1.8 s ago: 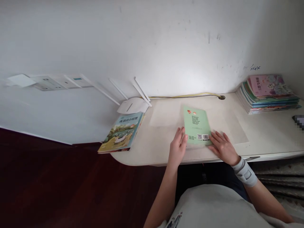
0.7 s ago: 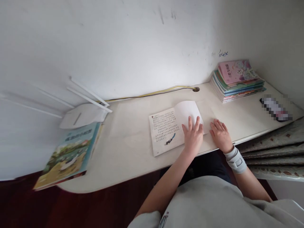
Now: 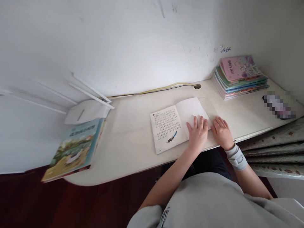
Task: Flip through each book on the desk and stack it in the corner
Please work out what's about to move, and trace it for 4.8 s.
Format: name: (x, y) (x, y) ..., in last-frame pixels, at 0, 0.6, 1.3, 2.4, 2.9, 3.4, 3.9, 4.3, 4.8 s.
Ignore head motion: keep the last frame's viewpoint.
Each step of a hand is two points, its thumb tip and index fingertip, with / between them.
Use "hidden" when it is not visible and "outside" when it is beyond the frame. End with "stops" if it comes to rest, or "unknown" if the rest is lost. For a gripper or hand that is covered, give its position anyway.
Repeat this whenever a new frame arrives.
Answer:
green picture book: (180, 125) (180, 129) (180, 129) (181, 129) (183, 130) (186, 127) (187, 126) (184, 127) (184, 127)
left hand: (204, 129)/(207, 121) (207, 132)/(209, 127) (205, 133)/(209, 128) (202, 118)/(204, 120) (194, 104)/(195, 106) (197, 103)/(199, 99) (172, 146)/(163, 134) (167, 147)/(157, 137) (168, 147)/(157, 137)
right hand: (212, 127)/(212, 120) (211, 126)/(212, 121) (203, 111)/(200, 107) (203, 109)/(203, 102) (202, 109)/(203, 102) (203, 109)/(203, 103) (203, 110)/(203, 104) (191, 149)/(184, 130) (204, 138)/(199, 133)

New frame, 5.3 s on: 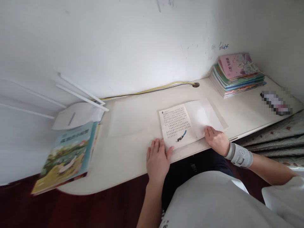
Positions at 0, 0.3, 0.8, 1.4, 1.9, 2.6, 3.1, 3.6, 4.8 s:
green picture book: (189, 124) (190, 124) (192, 124) (192, 123) (189, 125) (188, 125) (203, 114) (207, 119) (205, 118)
clear plastic book cover: (189, 125) (189, 125) (188, 126) (187, 126) (184, 128) (181, 128) stops
left hand: (171, 148)/(163, 140) (172, 148)/(165, 140) (174, 148)/(165, 140) (175, 148)/(167, 139) (173, 143)/(169, 139) (161, 128)/(166, 128) (187, 135)/(181, 124) (189, 135)/(187, 129) (182, 136)/(177, 126)
right hand: (209, 135)/(205, 129) (211, 134)/(206, 129) (203, 139)/(198, 134) (191, 149)/(189, 131) (189, 149)/(190, 128) (186, 145)/(190, 128) (203, 133)/(204, 137) (224, 124)/(227, 114) (189, 141)/(186, 125)

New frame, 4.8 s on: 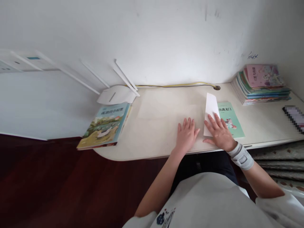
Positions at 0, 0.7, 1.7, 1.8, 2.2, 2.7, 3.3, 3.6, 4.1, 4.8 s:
green picture book: (223, 119) (216, 120) (219, 121) (219, 121) (219, 121) (217, 121) (215, 122) stops
right hand: (205, 137)/(205, 121) (201, 126)/(197, 117) (201, 115)/(202, 108) (200, 115)/(202, 108) (200, 115)/(201, 109) (206, 112)/(207, 101) (204, 115)/(204, 104) (203, 116)/(202, 106) (203, 116)/(200, 109) (203, 119)/(201, 109)

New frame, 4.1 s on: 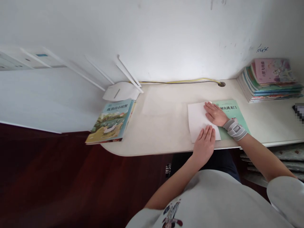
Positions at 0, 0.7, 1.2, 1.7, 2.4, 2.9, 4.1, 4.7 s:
clear plastic book cover: (208, 122) (208, 122) (210, 122) (211, 122) (219, 120) (219, 118) (215, 117) (215, 117)
left hand: (211, 139)/(215, 130) (209, 140)/(212, 130) (185, 128)/(176, 120) (182, 123)/(185, 126) (226, 124)/(220, 107) (210, 115)/(204, 108) (201, 106)/(200, 99) (221, 121)/(215, 107)
right hand: (207, 114)/(203, 106) (206, 116)/(205, 106) (203, 117)/(204, 106) (208, 143)/(208, 127) (239, 129)/(240, 119) (230, 127)/(230, 119) (228, 103)/(229, 99) (214, 110)/(214, 101)

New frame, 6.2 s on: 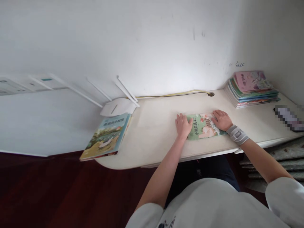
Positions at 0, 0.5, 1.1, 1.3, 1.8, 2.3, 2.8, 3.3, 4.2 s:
green picture book: (205, 125) (208, 122) (208, 121) (208, 123) (207, 124) (206, 120) (219, 133) (247, 107) hidden
clear plastic book cover: (205, 125) (208, 123) (207, 123) (207, 124) (206, 126) (208, 127) (218, 139) (243, 110) hidden
left hand: (191, 119)/(187, 116) (193, 116)/(192, 109) (192, 111)/(191, 115) (192, 114)/(190, 114) (199, 117)/(202, 117) (198, 118)/(199, 115) (207, 131)/(206, 125) (199, 140)/(198, 129) (198, 142)/(197, 133)
right hand: (212, 118)/(213, 112) (213, 115)/(212, 111) (218, 105)/(220, 111) (216, 108)/(219, 114) (205, 116)/(205, 116) (211, 118)/(211, 112) (243, 147)/(244, 154) (265, 114)/(267, 115) unknown

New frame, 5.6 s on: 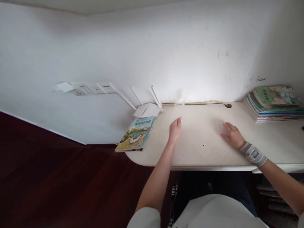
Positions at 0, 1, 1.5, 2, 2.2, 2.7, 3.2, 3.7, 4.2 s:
light blue picture book: (136, 134) (136, 134) (136, 133) (171, 125) (186, 121) (201, 129) (201, 130) (203, 129) (209, 128)
clear plastic book cover: (199, 117) (215, 131) (216, 129) (218, 130) stops
left hand: (180, 118)/(184, 120) (204, 150)/(202, 143) (151, 132)/(140, 129) unknown
right hand: (221, 134)/(222, 124) (218, 149)/(218, 140) (220, 149)/(218, 140) (220, 148)/(218, 141) (220, 148)/(218, 140) (220, 147)/(218, 139) (213, 151)/(212, 139) (222, 143)/(221, 134) (232, 144)/(234, 134)

